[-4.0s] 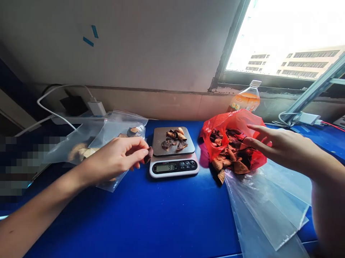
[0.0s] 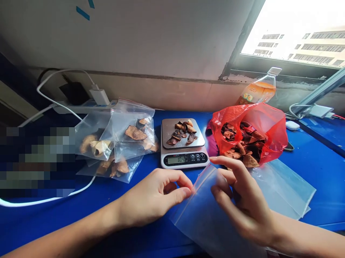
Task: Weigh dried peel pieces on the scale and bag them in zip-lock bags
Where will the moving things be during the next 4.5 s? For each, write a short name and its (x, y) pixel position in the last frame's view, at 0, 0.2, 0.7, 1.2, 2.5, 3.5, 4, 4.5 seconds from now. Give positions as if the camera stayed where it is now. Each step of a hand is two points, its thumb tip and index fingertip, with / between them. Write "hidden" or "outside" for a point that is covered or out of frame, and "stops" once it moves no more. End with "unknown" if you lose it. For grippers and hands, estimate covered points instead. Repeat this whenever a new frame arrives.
clear zip-lock bag: (210, 215) (204, 240) (201, 233) (187, 238) (182, 228) (181, 238) (186, 234) (178, 237)
dried peel pieces: (190, 127) (190, 127) (190, 127) (190, 127) (191, 124) (188, 178) (184, 205) (181, 197)
dried peel piece: (191, 138) (191, 138) (191, 138) (191, 138) (191, 138) (191, 138) (190, 133) (193, 173)
left hand: (194, 192)/(192, 200) (197, 210)/(188, 212) (194, 219)/(187, 220) unknown
right hand: (218, 187)/(208, 164) (211, 196)/(205, 181) (209, 219)/(198, 217) (198, 234)/(196, 230) (193, 128)/(186, 124) (195, 187)/(183, 182) (192, 135)/(188, 130) (199, 172)/(191, 179)

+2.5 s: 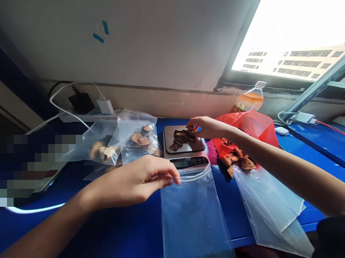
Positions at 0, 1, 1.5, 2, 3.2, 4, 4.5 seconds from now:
clear zip-lock bag: (193, 219) (191, 227) (196, 222) (190, 224) (188, 225) (191, 222) (191, 222)
dried peel pieces: (192, 130) (193, 178) (192, 202) (188, 195) (186, 197) (186, 202) (186, 202)
dried peel piece: (193, 142) (193, 142) (192, 139) (198, 174) hidden hidden hidden
dried peel piece: (180, 134) (180, 134) (180, 134) (180, 134) (193, 175) hidden hidden
left hand: (172, 181)/(180, 189) (175, 178)/(179, 186) (177, 179)/(178, 187) (177, 175)/(180, 181) stops
right hand: (194, 134)/(187, 130) (201, 186)/(189, 182) (193, 141)/(190, 136) (203, 171)/(196, 178) (192, 167)/(186, 164) (176, 144)/(171, 138) (177, 155)/(177, 158)

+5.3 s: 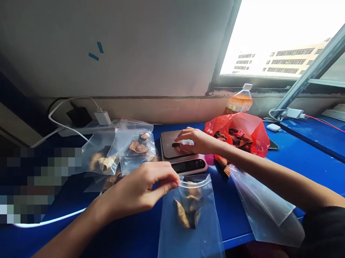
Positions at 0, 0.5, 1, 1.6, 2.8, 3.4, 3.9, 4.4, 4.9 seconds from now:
clear zip-lock bag: (191, 221) (192, 224) (196, 223) (187, 205) (172, 214) (148, 199) (133, 170) (119, 142) (119, 142)
dried peel pieces: (184, 214) (188, 216) (192, 223) (189, 224) (177, 235) (152, 224) (130, 183) (115, 152) (115, 152)
small dried peel piece: (176, 145) (188, 152) hidden hidden hidden hidden hidden hidden hidden
left hand: (175, 181)/(177, 190) (178, 183)/(178, 192) (177, 178)/(180, 184) (168, 158)/(166, 150) (166, 155)/(166, 159) (145, 143)/(140, 146) unknown
right hand: (181, 146)/(175, 143) (195, 150)/(189, 152) (199, 170)/(196, 178) (206, 157)/(205, 154) (174, 158)/(169, 143) (190, 157)/(188, 146) (255, 147)/(255, 138) (260, 143)/(255, 133) (241, 169)/(230, 160)

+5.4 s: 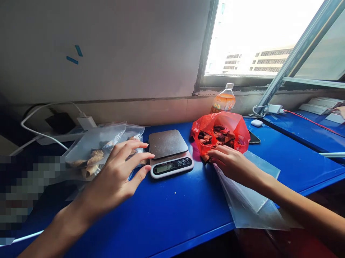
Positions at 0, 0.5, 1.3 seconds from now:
dried peel pieces: (207, 158) (175, 191) (209, 142)
left hand: (147, 165)/(154, 159) (174, 193)/(180, 181) (206, 141)/(210, 140)
right hand: (216, 159)/(208, 161) (180, 190)/(180, 189) (210, 158)/(205, 155)

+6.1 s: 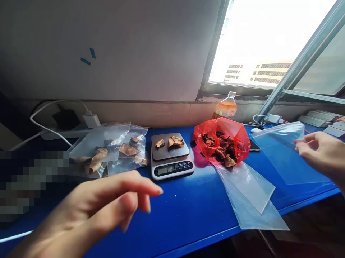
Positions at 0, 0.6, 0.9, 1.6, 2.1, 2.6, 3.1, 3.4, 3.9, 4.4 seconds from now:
clear zip-lock bag: (286, 152) (179, 176) (185, 191) (191, 207) (190, 232) (182, 227) (185, 207) (177, 224) (174, 223) (178, 215)
dried peel pieces: (175, 142) (175, 142) (175, 142) (175, 142) (175, 142) (175, 142) (175, 142) (167, 147) (174, 143) (168, 142)
right hand: (290, 144)/(296, 146) (179, 161)/(176, 151) (181, 170)/(177, 159) (181, 174)/(179, 180) (177, 190)/(173, 192) (185, 192)/(183, 199) (183, 158)/(184, 158) (161, 144)/(156, 143) (175, 141)/(176, 143) (170, 149)/(170, 141)

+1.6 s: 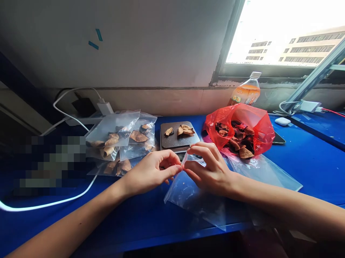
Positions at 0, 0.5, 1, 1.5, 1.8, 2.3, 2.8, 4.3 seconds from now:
clear zip-lock bag: (198, 195) (196, 218) (189, 213) (192, 194) (184, 209) (181, 208) (184, 201) (182, 193)
dried peel pieces: (185, 130) (185, 130) (185, 130) (185, 130) (176, 136) (183, 131) (177, 130) (175, 209)
left hand: (185, 172)/(179, 170) (180, 176)/(177, 165) (178, 188)/(176, 195) (157, 175)/(153, 184) (154, 186)/(155, 195) (157, 172)/(158, 180) (160, 159)/(158, 167) (166, 148)/(158, 141)
right hand: (189, 162)/(188, 168) (184, 178)/(180, 179) (193, 180)/(191, 188) (193, 146)/(193, 147) (169, 132)/(164, 130) (184, 129)/(185, 131) (178, 137)/(179, 128) (169, 152)/(161, 138)

